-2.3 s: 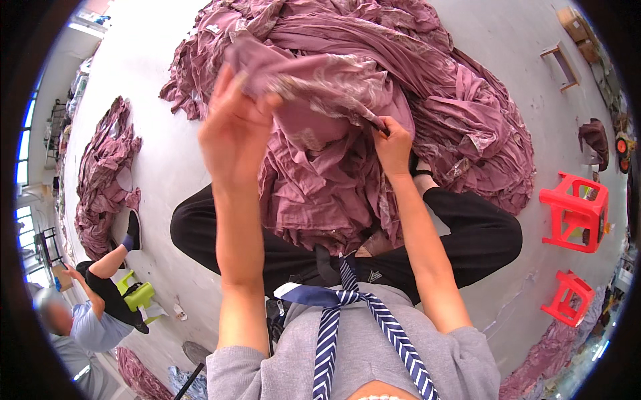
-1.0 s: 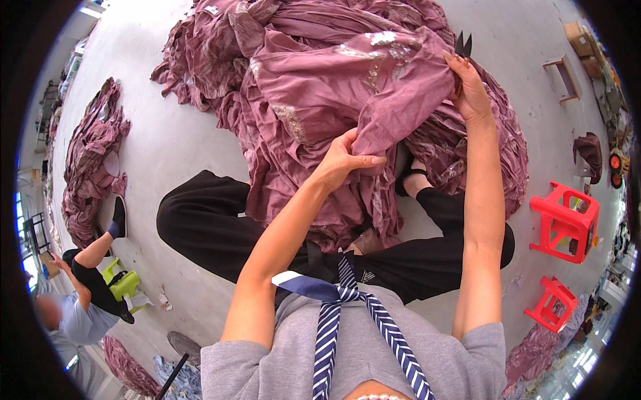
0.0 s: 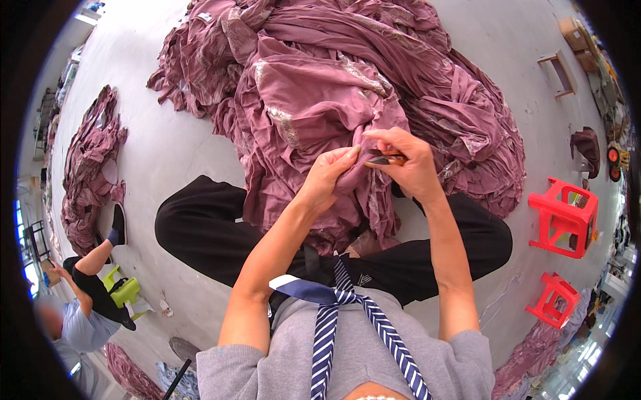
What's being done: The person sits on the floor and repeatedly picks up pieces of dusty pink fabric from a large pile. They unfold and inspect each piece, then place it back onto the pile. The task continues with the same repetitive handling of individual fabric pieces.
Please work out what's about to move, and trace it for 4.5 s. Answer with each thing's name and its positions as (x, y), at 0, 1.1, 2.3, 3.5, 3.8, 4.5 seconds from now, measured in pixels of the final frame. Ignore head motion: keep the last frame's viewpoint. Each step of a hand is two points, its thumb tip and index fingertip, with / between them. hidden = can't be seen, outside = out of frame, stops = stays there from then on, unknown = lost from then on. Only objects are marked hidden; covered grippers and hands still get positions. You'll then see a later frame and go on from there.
black thread snips: (384, 159) (350, 128) hidden hidden hidden hidden
dusty pink embroidered garment: (325, 110) (334, 103) (437, 87) stops
dusty pink embroidered garment: hidden hidden (306, 133) (327, 130) (303, 143) (284, 166)
left hand: (349, 149)/(365, 152) (314, 107)/(310, 91) (295, 168)/(293, 158) (336, 161)/(335, 163) (313, 223)/(309, 226) (278, 201)/(283, 201)
right hand: (374, 161)/(374, 138) (338, 138)/(342, 118) (425, 134)/(423, 146) (387, 146)/(390, 149) (320, 162)/(322, 163) (318, 223)/(315, 225)

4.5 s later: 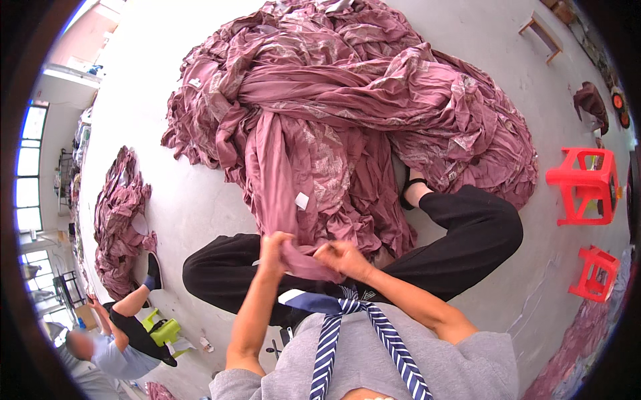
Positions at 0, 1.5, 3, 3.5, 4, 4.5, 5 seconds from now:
black thread snips: hidden hidden (404, 160) (331, 109) hidden hidden hidden
dusty pink embroidered garment: (282, 205) (290, 197) (328, 167) (284, 172) (283, 179) (301, 193) (284, 204)
left hand: (284, 235)/(289, 235) (300, 259)/(301, 257) (300, 180)/(300, 168) (290, 236)/(289, 228) (289, 257)/(288, 249) (288, 256)/(285, 248) (254, 230)/(253, 221)
right hand: (321, 250)/(321, 252) (352, 221)/(351, 217) (385, 165)/(384, 161) (319, 118)/(317, 119) (308, 172)/(313, 162) (352, 206)/(355, 202) (321, 199)/(320, 195)

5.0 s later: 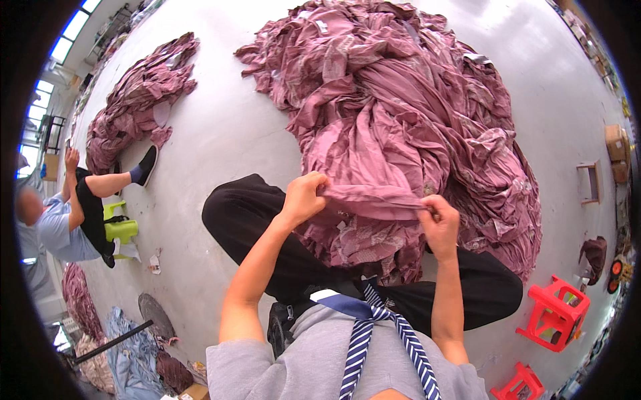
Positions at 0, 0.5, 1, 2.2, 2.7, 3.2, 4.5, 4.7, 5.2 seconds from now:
black thread snips: hidden (481, 197) hidden hidden (519, 185) (489, 221) hidden hidden hidden
dusty pink embroidered garment: (373, 190) (398, 182) (405, 173) (400, 158) (398, 164) (391, 173) (366, 191) (391, 195) (440, 138)
left hand: (320, 193)/(324, 185) (308, 172)/(307, 164) (346, 182)/(355, 170) (300, 144)/(301, 139) (288, 140)/(287, 132) (302, 138)/(291, 148) (345, 195)/(350, 197) (415, 229)/(412, 212) (380, 234)/(372, 194)
right hand: (417, 209)/(419, 205) (475, 191)/(476, 195) (464, 184)/(476, 169) (506, 175)/(507, 171) (507, 180)/(507, 188) (479, 217)/(477, 219) (412, 188)/(418, 180) (409, 205)/(410, 198) (479, 174)/(481, 178)

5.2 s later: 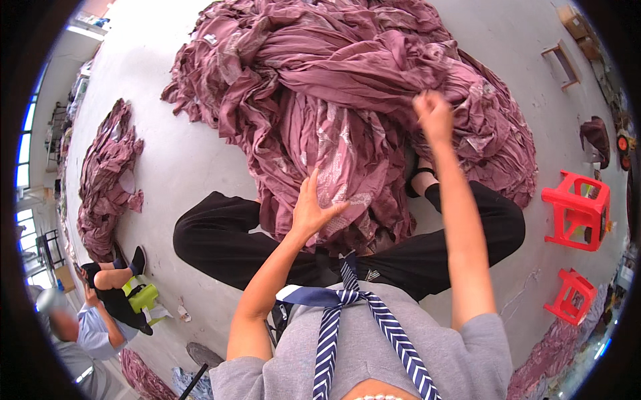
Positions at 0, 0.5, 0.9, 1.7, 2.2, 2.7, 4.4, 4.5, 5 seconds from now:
black thread snips: hidden (383, 129) (374, 127) (356, 123) (361, 99) (349, 180) (326, 187) (326, 187) (344, 178)
dusty pink embroidered garment: (335, 165) (313, 169) (317, 157) (308, 141) (311, 140) (308, 153) (303, 162) stops
left hand: (340, 204)/(315, 170) (286, 157)/(287, 140) (283, 137)/(290, 136) (273, 132)/(252, 120) (302, 164)/(302, 149) (303, 167)/(309, 157) (293, 200)/(283, 204) (294, 201)/(284, 205) (298, 205)/(287, 208)
right hand: (420, 99)/(425, 102) (364, 142)/(370, 148) (357, 166)/(361, 160) (341, 138)/(346, 142) (342, 114)/(344, 119) (334, 182)/(328, 164) (330, 193)/(337, 181) (329, 194)/(336, 181) (331, 189)/(341, 169)

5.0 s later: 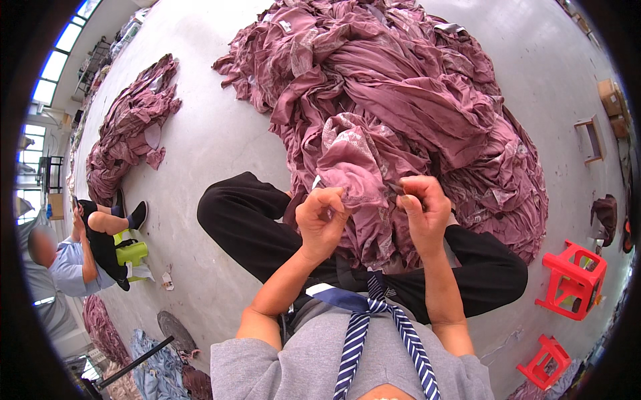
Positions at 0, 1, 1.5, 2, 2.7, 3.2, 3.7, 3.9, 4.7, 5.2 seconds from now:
black thread snips: (403, 193) (420, 178) (398, 211) (401, 201) (417, 196) hidden hidden hidden (378, 227) hidden
dusty pink embroidered garment: (356, 170) (374, 186) (371, 189) (371, 188) (374, 187) (438, 165) (460, 121) stops
left hand: (348, 207)/(339, 206) (358, 196)/(373, 197) (351, 187)/(364, 192) (350, 187)/(366, 188) (353, 191)/(366, 192) (328, 180)/(335, 171) (344, 209)/(345, 204) (357, 214)/(357, 209) (368, 162)/(381, 163) (362, 185)/(339, 164)
right hand: (389, 199)/(400, 184) (412, 175)/(411, 179) (400, 216)/(409, 206) (402, 205)/(409, 198) (415, 191)/(420, 190) (492, 171)/(490, 168) (486, 174)/(484, 178) (424, 183)/(424, 189) (367, 224)/(371, 234) (432, 193)/(432, 196)

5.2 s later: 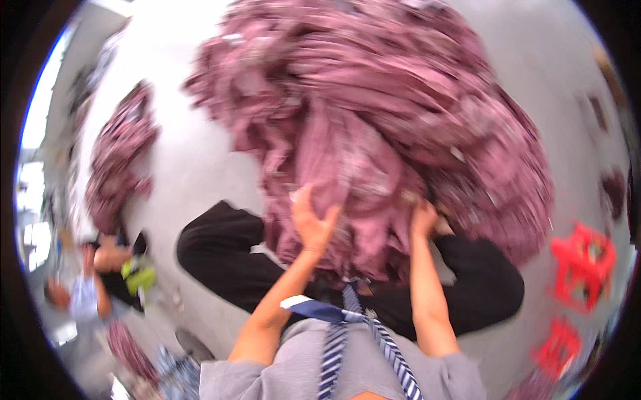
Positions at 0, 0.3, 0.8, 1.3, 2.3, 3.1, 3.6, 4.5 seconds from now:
bunch of dusty pink garments: (351, 190) (356, 172) (305, 196) (315, 193) (312, 172) stops
dusty pink embroidered garment: hidden hidden hidden (399, 204) (400, 222) (490, 229) stops
left hand: (336, 206)/(309, 187) (362, 217)/(322, 197) (305, 225)/(278, 168) (321, 246)/(298, 216) (382, 203)/(393, 178) (397, 192)/(382, 167) (388, 195)/(381, 178) (380, 153)/(382, 144)
right hand: (421, 199)/(421, 201) (398, 204)/(404, 200) (353, 231)/(357, 230) (398, 233)/(409, 230) (388, 245)/(393, 248) (530, 238)/(521, 232) (531, 260)/(522, 253) (528, 265)/(522, 256)

